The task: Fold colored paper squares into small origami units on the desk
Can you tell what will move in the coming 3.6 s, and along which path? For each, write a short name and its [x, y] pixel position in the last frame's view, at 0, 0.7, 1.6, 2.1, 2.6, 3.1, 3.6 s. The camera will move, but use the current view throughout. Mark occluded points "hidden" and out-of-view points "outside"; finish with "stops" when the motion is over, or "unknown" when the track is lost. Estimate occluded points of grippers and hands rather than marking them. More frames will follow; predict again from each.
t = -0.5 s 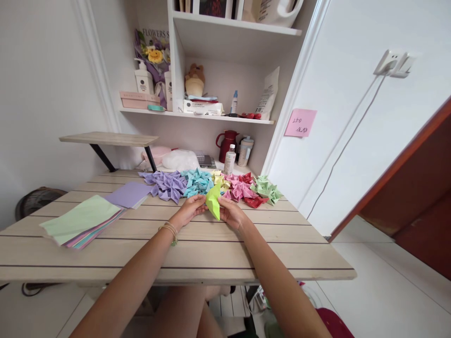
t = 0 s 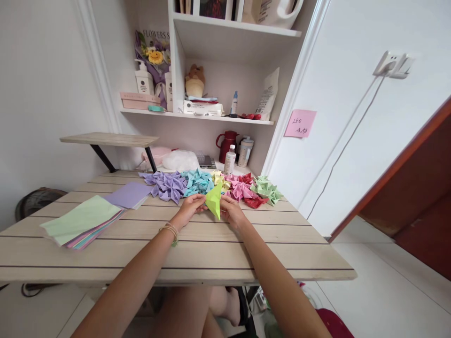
lime green folded origami paper: [214, 201] [215, 212] [211, 204] [210, 201] [206, 197] [214, 198] [212, 199]

